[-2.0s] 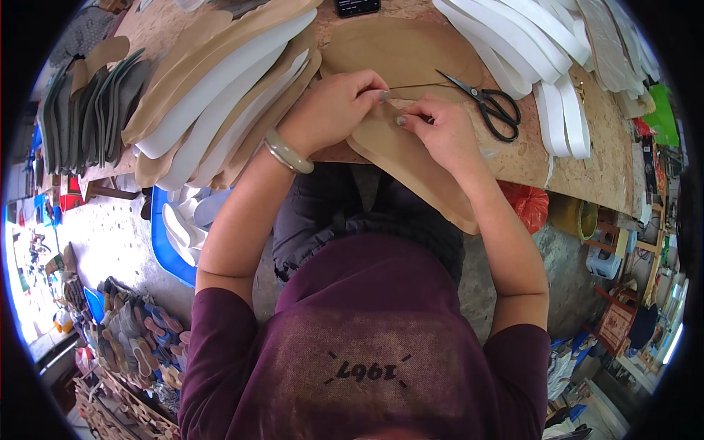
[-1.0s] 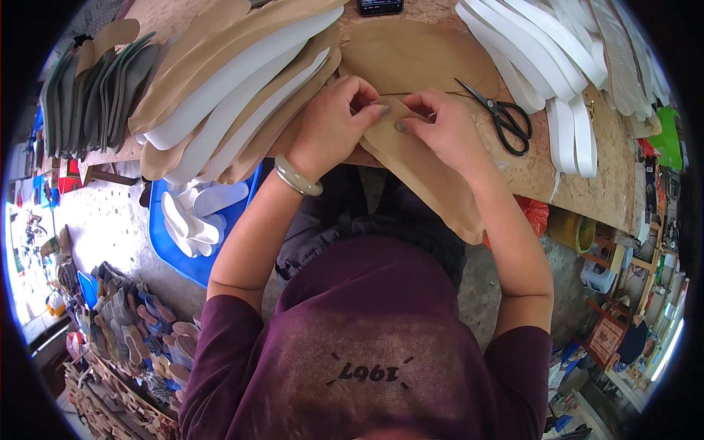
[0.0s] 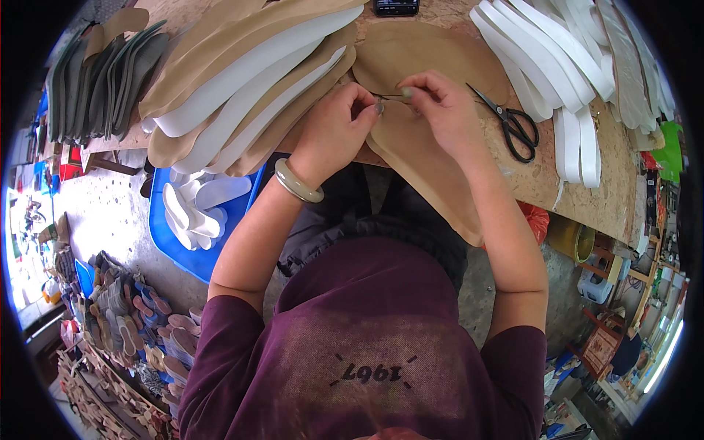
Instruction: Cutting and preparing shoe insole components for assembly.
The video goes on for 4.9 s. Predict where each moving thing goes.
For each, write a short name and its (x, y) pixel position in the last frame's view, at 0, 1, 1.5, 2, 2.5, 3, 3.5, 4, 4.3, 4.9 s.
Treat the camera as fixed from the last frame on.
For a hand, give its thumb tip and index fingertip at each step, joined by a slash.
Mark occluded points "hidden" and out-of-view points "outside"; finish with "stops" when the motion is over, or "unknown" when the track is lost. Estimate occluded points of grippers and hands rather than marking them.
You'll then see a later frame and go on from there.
left hand: (377, 112)/(370, 106) (373, 112)/(365, 108) (388, 120)/(376, 106) (384, 115)/(374, 112) (375, 105)/(368, 97) (391, 122)/(390, 106) (388, 112)/(378, 107) (380, 116)/(379, 100) (379, 114)/(378, 93) (374, 108)/(372, 79)
right hand: (406, 97)/(401, 90) (399, 104)/(398, 95) (411, 125)/(412, 110) (409, 115)/(414, 107) (418, 114)/(417, 108) (416, 116)/(414, 109) (409, 121)/(410, 98) (399, 118)/(397, 91) (408, 108)/(404, 85) (405, 104)/(398, 85)

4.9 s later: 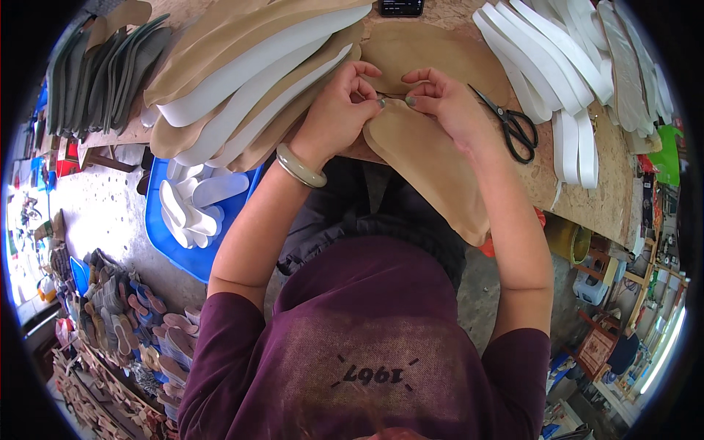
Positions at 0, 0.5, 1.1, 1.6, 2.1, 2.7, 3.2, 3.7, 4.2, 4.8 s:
black scissors: (503, 117) (503, 117) (501, 118) (531, 136) (476, 127) (491, 135) (514, 140) (506, 118) (493, 122) (441, 80)
white insole with tan fabric cover: (427, 168) (428, 167) (443, 160) (450, 159) (435, 152) (450, 168) (443, 153) (440, 145) (442, 144) (432, 144)
left hand: (378, 106)/(377, 77) (381, 102)/(381, 86) (391, 102)/(384, 103) (406, 101)/(401, 100) (397, 97)/(387, 103) (442, 174)/(438, 145) (446, 193)/(459, 182) (447, 191)/(462, 179) (446, 189)/(459, 179) (444, 191)/(456, 182)
right hand: (408, 103)/(402, 84) (412, 92)/(405, 77) (516, 144)/(517, 120) (531, 163)/(536, 127) (471, 152)/(477, 118) (489, 151)/(495, 117) (499, 145)/(504, 106) (485, 111)/(488, 98) (457, 126)/(455, 111) (425, 80)/(419, 66)

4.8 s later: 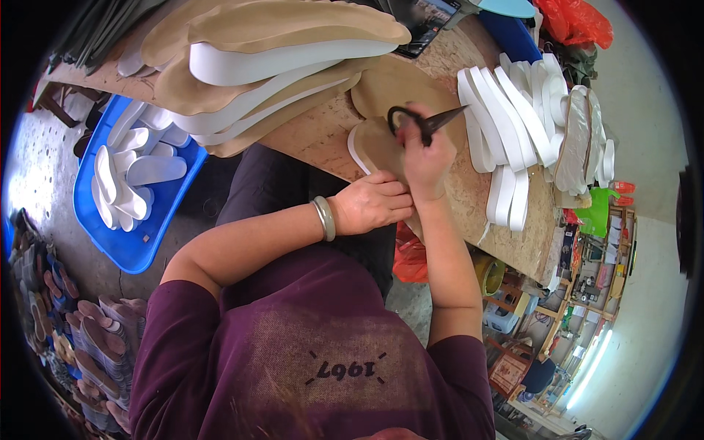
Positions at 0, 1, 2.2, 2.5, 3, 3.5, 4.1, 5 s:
black scissors: (425, 124) (394, 155) (478, 130) (436, 122) (456, 114) (475, 123) (456, 107) (431, 126)
white insole with tan fabric cover: (392, 174) (397, 182) (397, 191) (396, 187) (384, 190) (374, 194) stops
left hand: (393, 217)/(405, 210) (392, 219)/(399, 214) (372, 229)/(388, 224) (417, 222)/(417, 168) (388, 235)/(410, 178) (365, 236)/(408, 187) unknown
right hand: (406, 118)/(406, 106) (390, 144)/(384, 135) (460, 123)/(464, 111) (415, 122)/(421, 106) (440, 114)/(437, 106) (457, 117)/(457, 107) (444, 101)/(441, 95) (416, 127)/(420, 118)

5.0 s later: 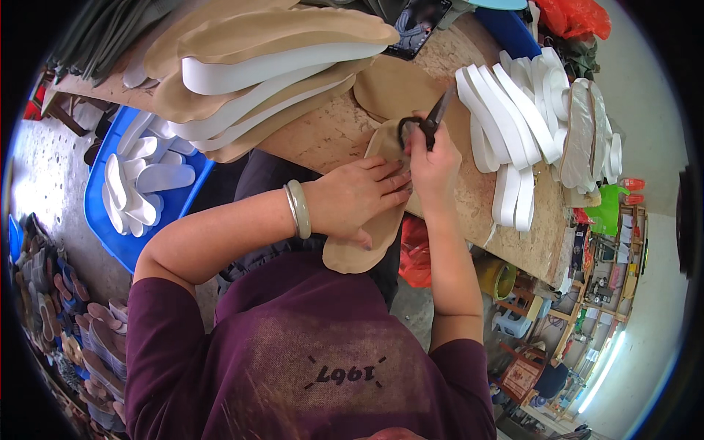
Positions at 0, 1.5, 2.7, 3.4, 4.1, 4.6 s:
black scissors: (428, 125) (490, 155) (477, 190) (511, 199) (436, 187) (435, 190)
white insole with tan fabric cover: (372, 198) (372, 201) (424, 201) (404, 176) (394, 178) (391, 178)
left hand: (366, 240)/(408, 190) (394, 196)/(408, 154) (379, 208)/(383, 185) (364, 204)/(385, 189) (393, 217)/(414, 194) (394, 217)/(415, 194)
right hand: (412, 127)/(417, 117) (479, 144)/(485, 134) (463, 190)/(470, 175) (500, 189)/(502, 178) (429, 178)/(428, 157) (433, 180)/(430, 160)

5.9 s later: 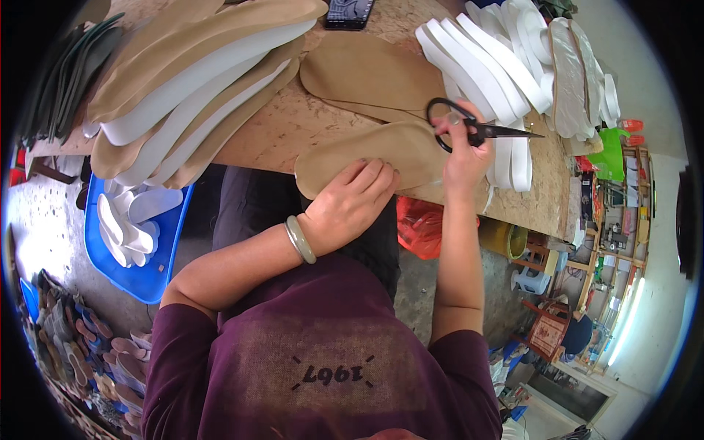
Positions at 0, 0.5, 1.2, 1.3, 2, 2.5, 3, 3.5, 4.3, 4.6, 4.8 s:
black scissors: (475, 130) (500, 133) (441, 142) (439, 123) (485, 165) (480, 140) (476, 144) (470, 151) stops
white insole with tan fabric cover: (371, 159) (372, 158) (372, 157) (369, 158) outside hidden hidden hidden (288, 184) (329, 237) (370, 221)
tan fabric insole piece: (374, 74) (374, 74) (374, 74) (374, 74) (583, 52) hidden hidden outside (440, 15) (412, 84) (425, 102)
left hand: (374, 201)/(393, 174) (372, 201)/(393, 174) (369, 189)/(388, 165) (366, 190)/(385, 165) (167, 126)/(136, 18) unknown
right hand: (453, 116)/(450, 104) (483, 124)/(483, 110) (429, 139)/(429, 125) (427, 124)/(426, 110) (471, 156)/(483, 145) (468, 147)/(484, 130) (429, 20)/(400, 11) outside (485, 26)/outside (449, 127)/(442, 94) (451, 152)/(449, 124)

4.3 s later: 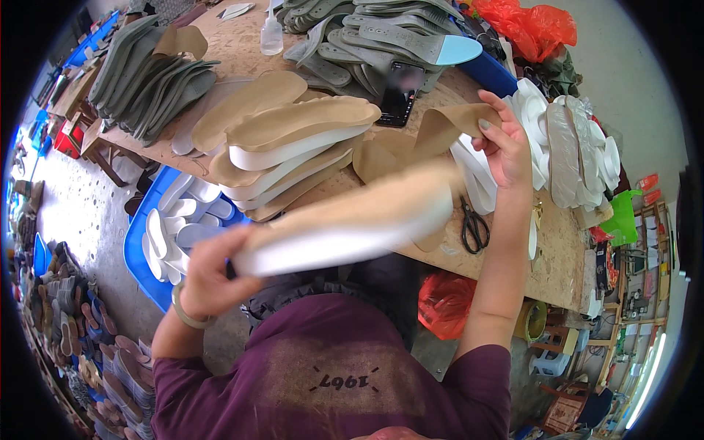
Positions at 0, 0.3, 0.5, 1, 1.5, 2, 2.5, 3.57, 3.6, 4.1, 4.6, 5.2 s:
black scissors: (470, 220) (470, 220) (470, 220) (470, 220) (470, 220) (470, 220) (470, 220) (468, 219) (468, 220) (488, 271) (435, 209) (389, 226)
white insole with tan fabric cover: (347, 225) (364, 273) (394, 268) (454, 235) (565, 272) (545, 252) (543, 266) stops
tan fabric insole piece: (442, 126) (430, 172) (431, 181) stops
second insole with tan fabric cover: (246, 100) (246, 100) (246, 100) (246, 100) (246, 100) (246, 100) (250, 107) (378, 235) (379, 236) (388, 227) (381, 229) (393, 231)
left hand: (261, 277)/(260, 228) (307, 294)/(329, 275) (331, 293)/(350, 264) (413, 277)/(424, 245) (402, 263)/(417, 225) (398, 247)/(400, 217) (215, 105)/(209, 96) (340, 207)/(342, 202) (357, 217)/(355, 213) (372, 216)/(370, 190) (355, 251)/(346, 189) (365, 258)/(380, 238)
right hand: (481, 125)/(477, 97) (463, 208)/(459, 182) (465, 230)/(465, 207) (427, 289)/(443, 255) (534, 297)/(556, 292) (535, 269)/(549, 261) (482, 250)/(492, 234) (472, 241)/(480, 221) (471, 240)/(479, 220) (483, 286)/(497, 260) (426, 224)/(435, 191) (394, 231)/(389, 222)

